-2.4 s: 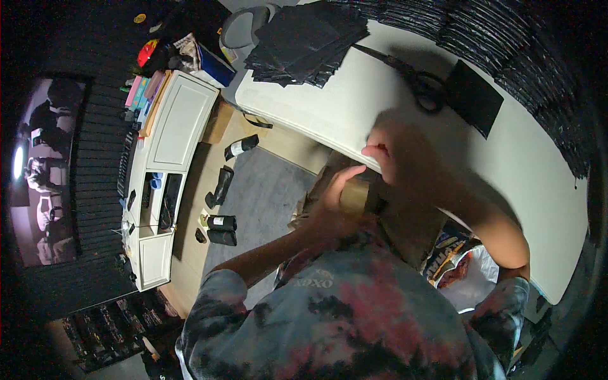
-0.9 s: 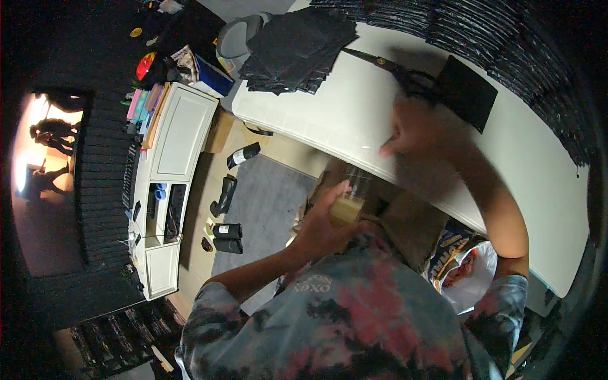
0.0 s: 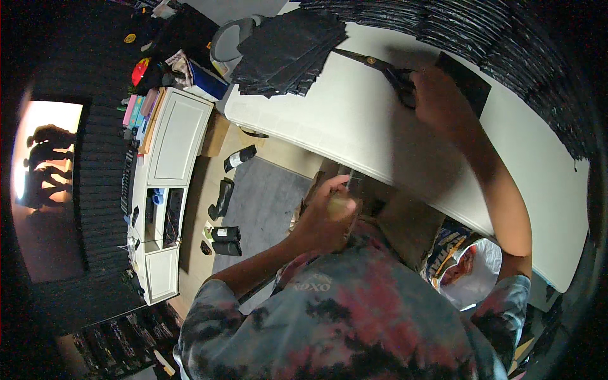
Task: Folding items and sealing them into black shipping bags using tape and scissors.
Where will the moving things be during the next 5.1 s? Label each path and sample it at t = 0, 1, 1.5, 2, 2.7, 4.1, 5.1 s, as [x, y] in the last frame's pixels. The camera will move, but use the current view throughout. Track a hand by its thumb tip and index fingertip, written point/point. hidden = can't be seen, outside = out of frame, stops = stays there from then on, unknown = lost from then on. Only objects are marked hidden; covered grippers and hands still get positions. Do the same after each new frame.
black-handled scissors: [387, 68] [436, 211] [422, 201] [418, 197] [406, 80] stops
roll of clear packing tape: [342, 209] [351, 220] [349, 221] [347, 223] [359, 223] [363, 232] [362, 231]
left hand: [352, 209]/[347, 180] [342, 191]/[352, 173] [340, 191]/[349, 173] [340, 195]/[352, 180] [349, 202]/[355, 185] [354, 202]/[370, 204] [357, 204]/[368, 201]
right hand: [412, 89]/[417, 82] [459, 261]/[463, 228] [449, 245]/[454, 225] [441, 232]/[441, 215] [389, 154]/[392, 140] [391, 161]/[401, 161] [391, 186]/[386, 160]

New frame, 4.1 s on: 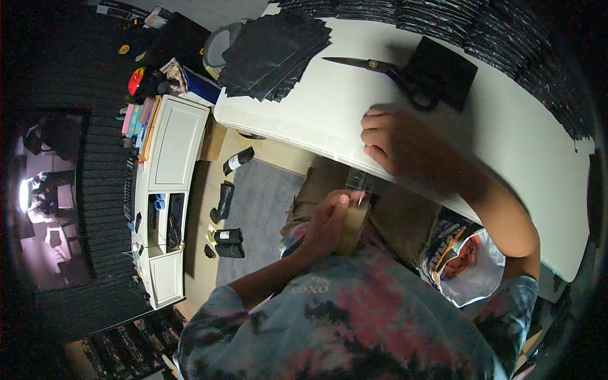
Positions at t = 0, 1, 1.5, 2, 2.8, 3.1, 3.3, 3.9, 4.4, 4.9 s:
black-handled scissors: [388, 69] [388, 69] [388, 69] [389, 65] [451, 208] [434, 204] [428, 201] [426, 201] [464, 167] [460, 116]
roll of clear packing tape: [353, 226] [353, 225] [355, 227] [357, 225] [356, 227] [357, 227] [355, 226] [356, 227] [361, 224] [372, 227]
left hand: [342, 195]/[360, 197] [345, 197]/[358, 194] [354, 202]/[360, 188] [353, 197]/[362, 179] [349, 198]/[358, 180] [350, 198]/[359, 181] [348, 199]/[359, 185] [349, 198]/[360, 186] [363, 209]/[372, 201] [381, 205]/[392, 200]
right hand: [373, 150]/[384, 149] [376, 176]/[369, 150] [423, 111]/[419, 92] [426, 85]/[419, 68] [478, 249]/[483, 231] [459, 241]/[464, 228] [455, 238]/[454, 228] [452, 229]/[448, 223] [480, 219]/[488, 199] [484, 158]/[484, 144]

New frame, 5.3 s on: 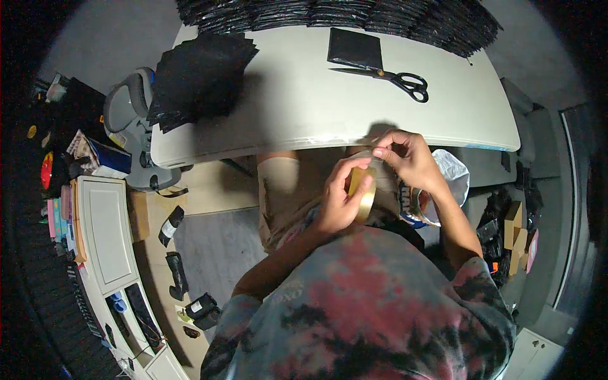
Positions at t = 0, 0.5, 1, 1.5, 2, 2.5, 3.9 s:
black-handled scissors: [388, 76] [388, 76] [388, 76] [388, 76] [388, 76] [388, 76] [407, 89]
left hand: [369, 179]/[366, 162] [377, 200]/[366, 171] [385, 197]/[369, 166] [386, 197]/[367, 166] [385, 197]/[368, 166] [384, 198]/[366, 165] [371, 176]/[365, 157]
right hand: [375, 154]/[378, 155] [367, 133]/[372, 130] [364, 125]/[372, 124] [363, 125]/[373, 125] [358, 128]/[374, 127] [352, 129]/[381, 118] [436, 114]/[430, 102]

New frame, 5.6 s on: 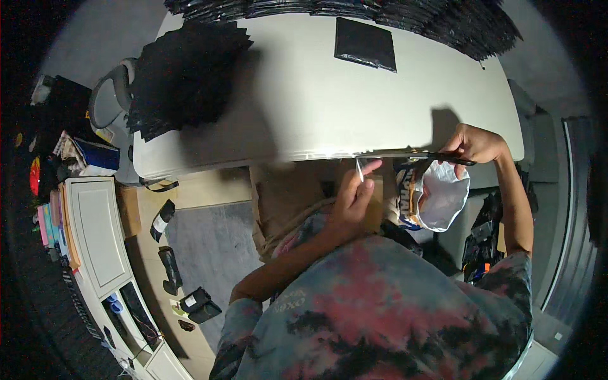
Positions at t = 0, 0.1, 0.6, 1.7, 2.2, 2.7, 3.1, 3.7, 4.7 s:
black-handled scissors: [418, 155] [419, 157] [450, 96] [450, 87] [450, 87] [450, 87] [450, 87] [450, 87] [453, 100]
roll of clear packing tape: [371, 205] [372, 207] [388, 211] [387, 204] [391, 199] [392, 199] [391, 201] [387, 200] [388, 194]
left hand: [370, 182]/[376, 166] [375, 189]/[383, 178] [395, 194]/[402, 180] [398, 205]/[389, 171] [404, 206]/[394, 170] [405, 205]/[394, 169] [406, 204]/[393, 169] [398, 204]/[388, 179] [405, 207]/[395, 171]
right hand: [454, 176]/[440, 162] [458, 179]/[441, 160] [475, 123]/[464, 106] [393, 138]/[395, 136] [392, 135]/[402, 135] [391, 136]/[402, 136] [389, 137]/[409, 131] [378, 189]/[384, 134] [477, 133]/[471, 120]

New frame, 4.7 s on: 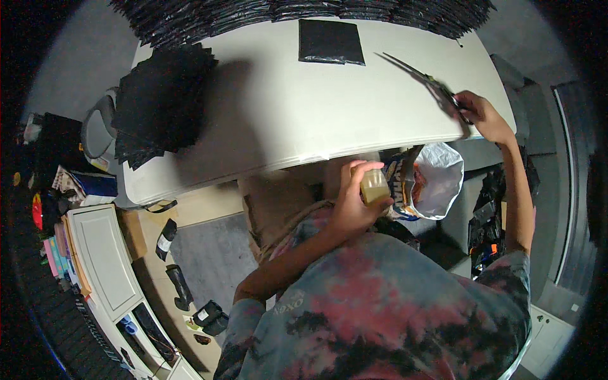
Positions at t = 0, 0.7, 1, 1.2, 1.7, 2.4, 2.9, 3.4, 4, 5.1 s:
black-handled scissors: [434, 84] [446, 157] [429, 151] [420, 149] [444, 109] [444, 73] stops
roll of clear packing tape: [374, 191] [376, 194] [377, 194] [376, 196] [380, 201] [393, 197] [390, 208] [394, 204] [400, 198] [399, 197]
left hand: [394, 202]/[379, 166] [394, 200]/[380, 166] [393, 201]/[380, 166] [392, 203]/[381, 167] [394, 215]/[388, 182] [406, 209]/[395, 171] [404, 216]/[392, 184] [408, 213]/[398, 178] [414, 212]/[397, 166] [411, 212]/[399, 163]
right hand: [463, 114]/[455, 102] [483, 188]/[460, 163] [464, 176]/[446, 157] [458, 171]/[445, 156] [477, 141]/[466, 126] [399, 170]/[402, 165] [416, 172]/[420, 166] [393, 133]/[391, 127] [389, 130]/[391, 126] [411, 128]/[431, 123]

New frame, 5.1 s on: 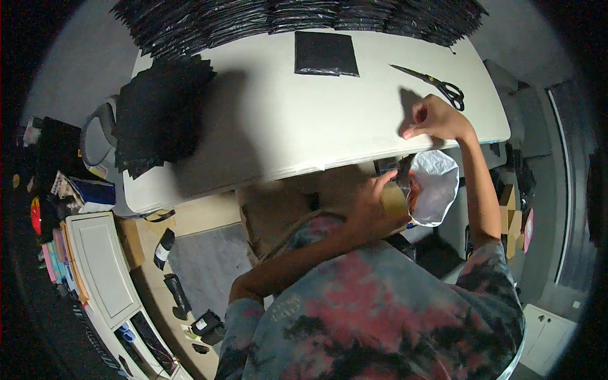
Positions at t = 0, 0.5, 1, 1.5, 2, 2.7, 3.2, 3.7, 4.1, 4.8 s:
black-handled scissors: [434, 82] [434, 82] [434, 82] [437, 85] [437, 84] [452, 159] [437, 153] [435, 154] [451, 93] [456, 81]
roll of clear packing tape: [394, 205] [394, 204] [394, 206] [394, 207] [393, 206] [393, 208] [394, 209] [393, 215] [395, 214] [411, 211]
left hand: [406, 219]/[393, 172] [406, 222]/[395, 174] [406, 222]/[397, 174] [404, 227]/[394, 176] [404, 224]/[393, 174] [405, 223]/[390, 177] [405, 222]/[391, 178] [401, 225]/[391, 179] [405, 228]/[399, 185] [423, 229]/[416, 181]
right hand: [404, 137]/[423, 131] [395, 136]/[423, 140] [386, 145]/[415, 147] [466, 100]/[461, 90] [463, 109]/[456, 98] [497, 186]/[466, 164] [472, 175]/[453, 159] [473, 168]/[459, 157] [472, 123]/[463, 113] [423, 165]/[426, 163]

